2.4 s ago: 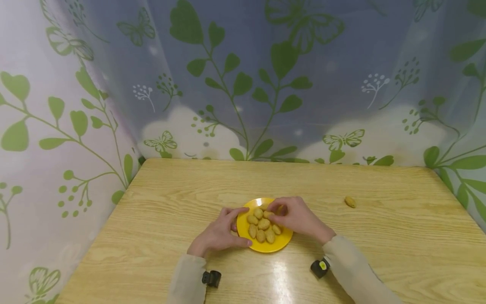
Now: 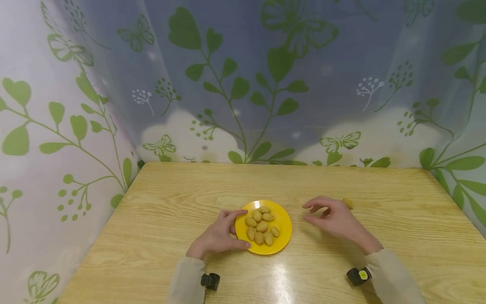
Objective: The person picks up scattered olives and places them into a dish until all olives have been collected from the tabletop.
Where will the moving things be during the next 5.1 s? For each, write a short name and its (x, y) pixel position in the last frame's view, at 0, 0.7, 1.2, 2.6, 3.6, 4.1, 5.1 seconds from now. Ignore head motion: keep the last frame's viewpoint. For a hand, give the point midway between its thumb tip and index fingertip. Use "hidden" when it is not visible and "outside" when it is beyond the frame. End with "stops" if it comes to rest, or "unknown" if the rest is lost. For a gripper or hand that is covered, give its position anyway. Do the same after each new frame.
right hand: (301, 210) (322, 206) (334, 205) (347, 200) (344, 201) (345, 202) (346, 206)

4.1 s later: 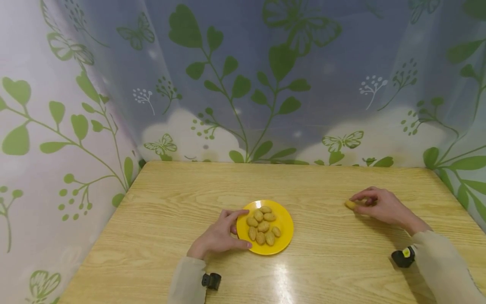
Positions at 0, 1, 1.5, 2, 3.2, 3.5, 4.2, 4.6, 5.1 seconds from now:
yellow-green olive: (350, 204) (353, 208) (350, 212) (345, 217) (321, 217) (314, 218) (298, 219) (291, 220) (283, 221)
right hand: (347, 202) (348, 206) (345, 210) (339, 214) (317, 216) (311, 216) (296, 218) (289, 218) (282, 219)

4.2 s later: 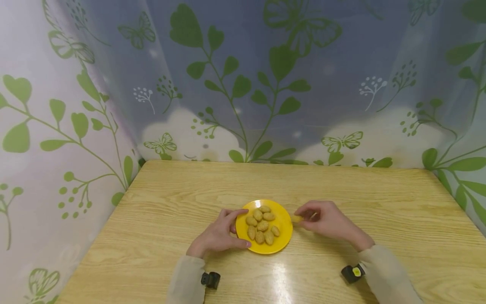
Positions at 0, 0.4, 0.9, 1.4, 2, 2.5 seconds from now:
yellow-green olive: (297, 219) (290, 220) (282, 220) (276, 221) stops
right hand: (295, 217) (289, 217) (281, 219) (275, 219) (273, 219) (279, 218)

